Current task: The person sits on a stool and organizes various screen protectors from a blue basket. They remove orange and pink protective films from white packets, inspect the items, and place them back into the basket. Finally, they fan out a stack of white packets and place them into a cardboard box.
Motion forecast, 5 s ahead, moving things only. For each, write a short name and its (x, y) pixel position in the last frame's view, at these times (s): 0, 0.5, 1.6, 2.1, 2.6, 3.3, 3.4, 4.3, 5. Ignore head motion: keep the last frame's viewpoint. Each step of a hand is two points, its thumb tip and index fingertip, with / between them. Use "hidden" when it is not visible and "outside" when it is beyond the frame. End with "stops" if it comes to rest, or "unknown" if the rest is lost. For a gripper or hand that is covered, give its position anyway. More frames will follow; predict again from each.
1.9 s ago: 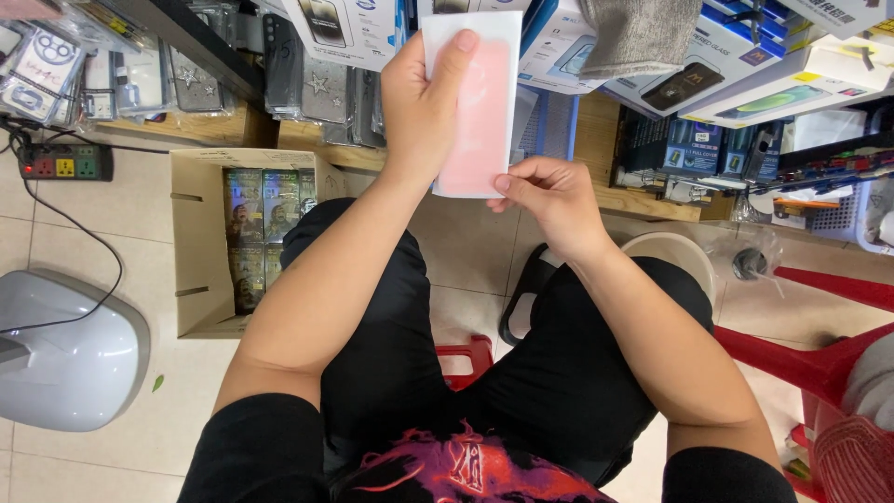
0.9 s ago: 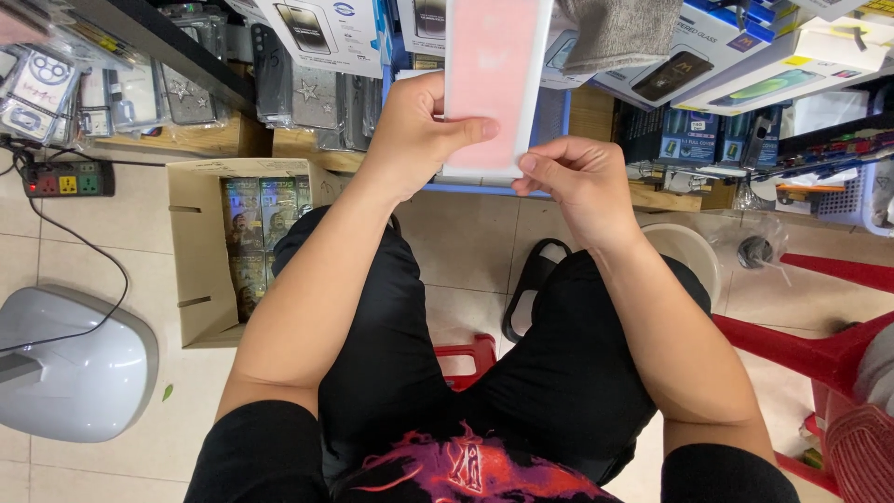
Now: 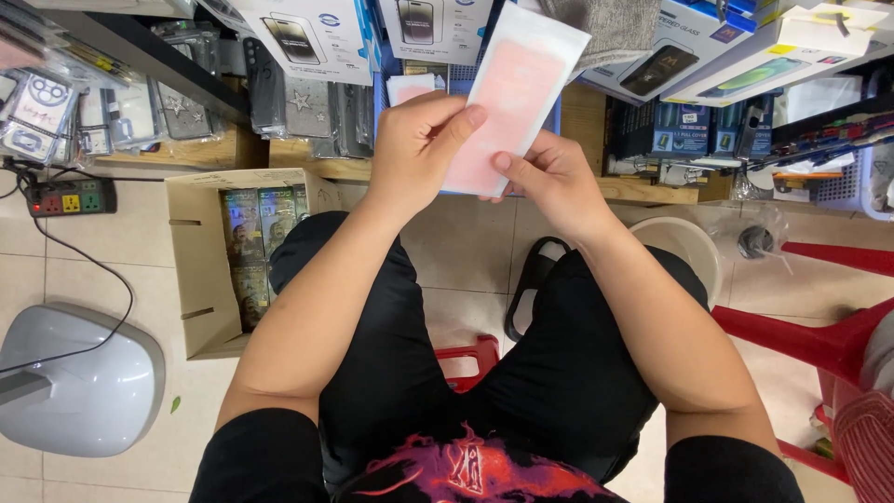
pink screen protector in a translucent packet: (511, 101) (459, 135) (416, 123) stops
white protector sleeve: hidden hidden (485, 59) (495, 83) (465, 95) hidden hidden hidden hidden
black glass screen protector with eagle print: hidden hidden hidden hidden hidden hidden hidden (547, 198) (582, 190)
left hand: (479, 108)/(460, 145) (386, 40)/(401, 47) (411, 50)/(418, 51) (428, 62)/(435, 57) (412, 75)/(418, 64) (486, 172)/(549, 165) (485, 167)/(558, 164) (505, 232)/(532, 151) (527, 247)/(534, 170)
right hand: (498, 158)/(484, 145) (469, 171)/(466, 175) (442, 108)/(461, 137) (476, 134)/(518, 121) (469, 113)/(479, 116) (476, 241)/(472, 272) (474, 256)/(479, 288) (542, 242)/(556, 141) (640, 192)/(623, 125)

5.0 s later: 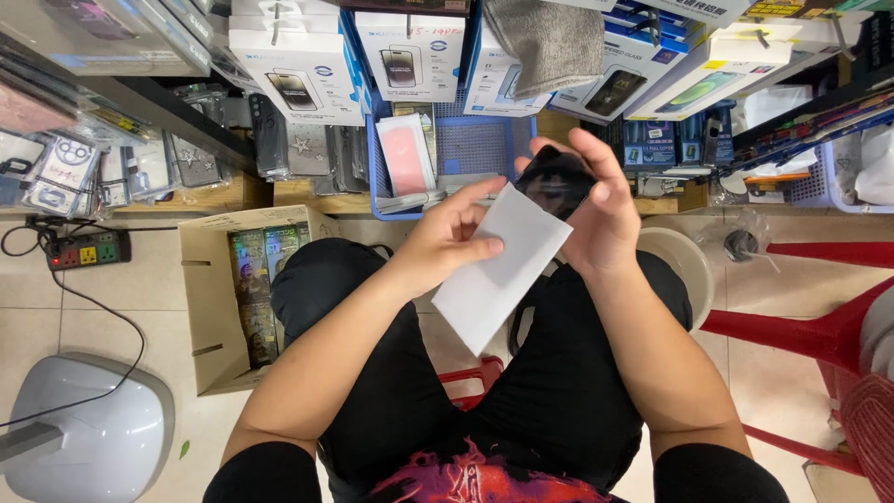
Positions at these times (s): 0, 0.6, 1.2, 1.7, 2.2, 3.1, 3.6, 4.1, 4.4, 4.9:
white protector sleeve: (500, 268) (538, 299) (539, 482) outside hidden (319, 475) hidden (373, 440) hidden hidden
black glass screen protector with eagle print: (545, 193) (545, 204) (505, 251) (493, 266) (466, 264) (442, 243) (425, 237) (466, 264) (454, 255) (442, 245)
left hand: (502, 247)/(502, 180) (496, 263)/(511, 259) (476, 238)/(510, 230) (474, 254)/(506, 250) (441, 225)/(501, 235) (400, 212)/(468, 204) (387, 187)/(455, 197) (442, 233)/(487, 229) (424, 223)/(485, 223) (400, 209)/(469, 202)
right hand: (592, 189)/(573, 135) (599, 151)/(568, 135) (548, 194)/(508, 172) (540, 209)/(510, 191) (531, 207)/(508, 172) (453, 331)/(423, 262) (438, 369)/(399, 320) (493, 279)/(459, 214) (494, 278)/(481, 194) (438, 338)/(405, 279)

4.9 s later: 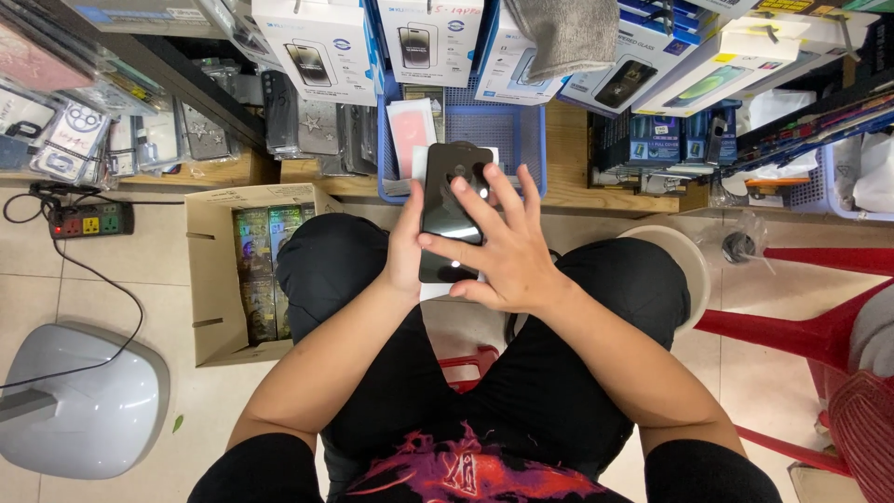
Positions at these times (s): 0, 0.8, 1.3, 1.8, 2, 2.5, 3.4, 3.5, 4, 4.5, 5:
white protector sleeve: (454, 224) (468, 231) (458, 232) (465, 248) (462, 242) (463, 230) (391, 183) (397, 187) (402, 197) (401, 196) (419, 200)
black glass screen protector with eagle print: (455, 212) (470, 224) (465, 223) (486, 248) (479, 236) (471, 220) (390, 164) (398, 169) (406, 178) (406, 179) (432, 192)
left hand: (417, 173)/(483, 172) (446, 191)/(496, 200) (426, 192)/(453, 195) (476, 214)/(512, 207) (464, 215)/(491, 198) (449, 189)/(483, 181) (345, 141)/(403, 116) (352, 149)/(407, 123) (355, 151)/(423, 134) (357, 152)/(420, 134) (405, 173)/(433, 146)
right hand: (447, 301)/(418, 243) (496, 267)/(478, 184) (462, 285)/(430, 222) (496, 239)/(492, 158) (499, 226)/(502, 145) (501, 225)/(505, 143) (483, 285)/(446, 225) (468, 302)/(437, 237) (474, 301)/(446, 236) (464, 307)/(443, 240) (464, 326)/(433, 266)

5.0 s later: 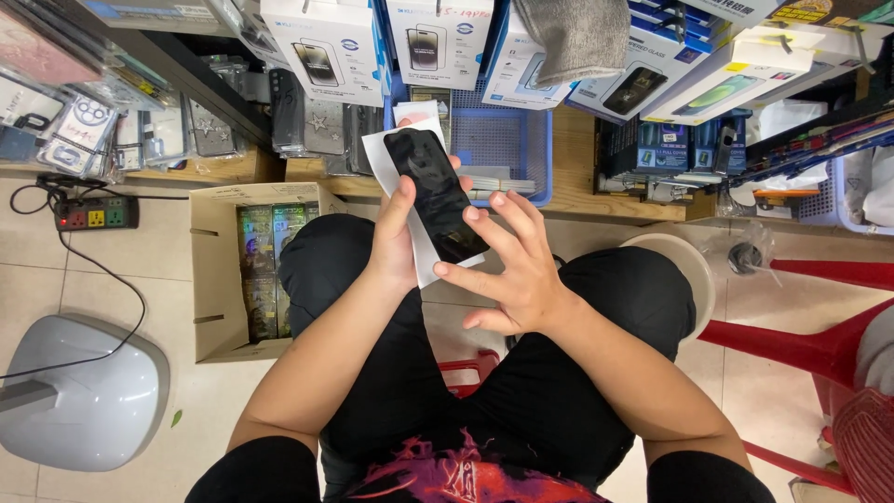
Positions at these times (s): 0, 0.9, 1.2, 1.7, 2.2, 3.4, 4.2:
white protector sleeve: (422, 204) (475, 233) (475, 213) (423, 186) (446, 195) (458, 222) (479, 224)
black glass screen protector with eagle print: (436, 196) (497, 236) (493, 228) (527, 210) (543, 210) (541, 211) (563, 183)
left hand: (409, 176)/(438, 150) (512, 276)/(501, 175) (519, 255)/(490, 162) (408, 175)/(439, 169) (449, 176)/(445, 185) (460, 181)/(454, 193) (480, 212)/(487, 212)
right hand: (464, 332)/(435, 271) (528, 271)/(491, 207) (491, 227)/(511, 157) (578, 170)/(503, 160) (597, 172)/(531, 142) (590, 180)/(537, 142) (603, 175)/(633, 140)

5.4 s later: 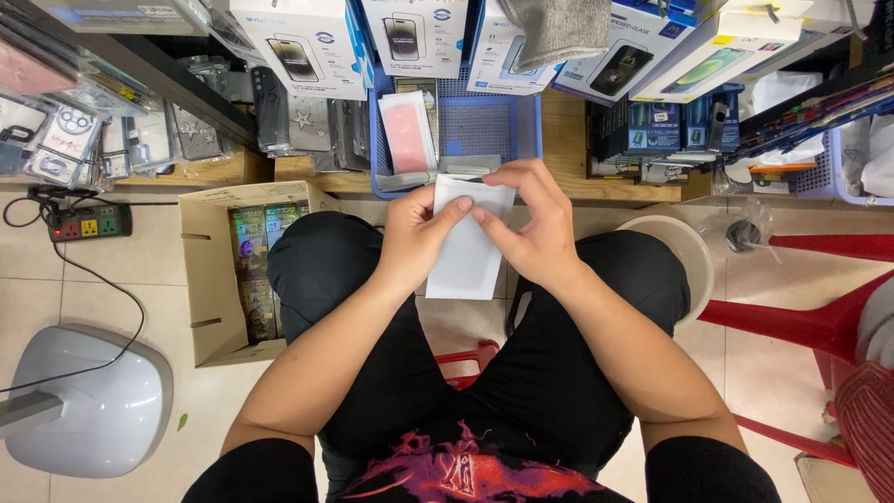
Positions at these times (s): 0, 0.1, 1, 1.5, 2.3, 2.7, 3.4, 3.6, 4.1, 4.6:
white protector sleeve: (468, 238) (466, 237) (434, 196) (484, 241) (437, 205) (412, 187) (447, 132) (445, 134) (403, 121) (405, 126)
stack of white packets: (413, 136) (413, 136) (413, 136) (413, 136) (413, 136) (413, 136) (413, 136) (413, 136) (390, 63) (403, 62)
left hand: (473, 196)/(467, 216) (471, 196)/(465, 216) (379, 138)/(406, 158) (483, 205)/(470, 226) (399, 135)/(412, 168) (325, 95)/(371, 104) (436, 112)/(442, 112) (397, 87)/(394, 84) (401, 132)/(387, 138) (417, 132)/(387, 138)
right hand: (475, 206)/(486, 179) (471, 211)/(482, 187) (432, 256)/(435, 282) (512, 173)/(508, 211) (457, 224)/(455, 252) (447, 230)/(447, 264) (461, 142)/(446, 129) (463, 138)/(461, 143) (420, 136)/(425, 126) (416, 137)/(426, 140)

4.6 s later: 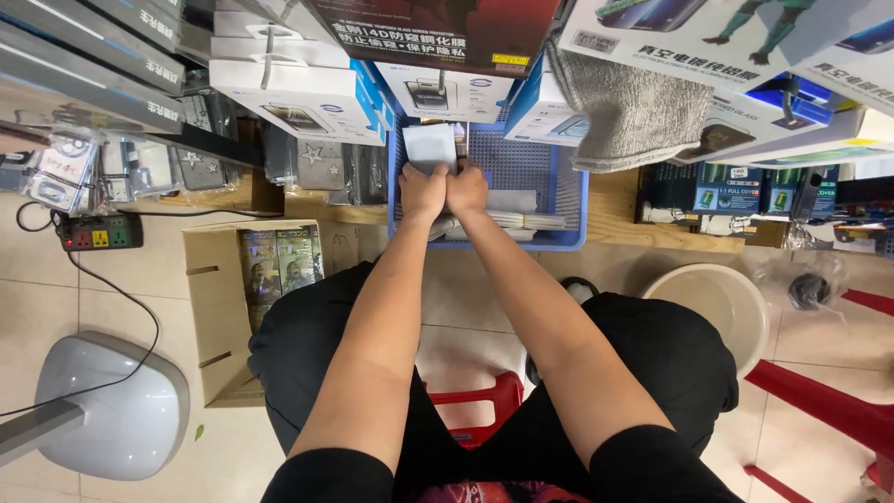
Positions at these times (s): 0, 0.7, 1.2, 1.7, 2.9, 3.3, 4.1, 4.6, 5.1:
pink screen protector in a translucent packet: hidden hidden hidden hidden (455, 500) (463, 486) (474, 493) (485, 487) (490, 480)
white protector sleeve: (430, 154) (447, 197) outside outside (511, 466) (519, 465) (531, 467) (539, 465) (544, 461)
stack of white packets: (430, 156) outside hidden hidden outside outside hidden hidden hidden
left hand: (444, 167)/(410, 166) (479, 231)/(416, 197) outside outside (478, 466)/(488, 403) (491, 459)/(481, 385) (477, 456)/(475, 389) (463, 443)/(466, 392) (453, 440)/(454, 393)
right hand: (443, 166)/(454, 166) (450, 219)/(468, 203) outside/(404, 458) outside/(407, 471) outside outside outside/(471, 502) outside/(476, 499) (505, 499)/(480, 491)

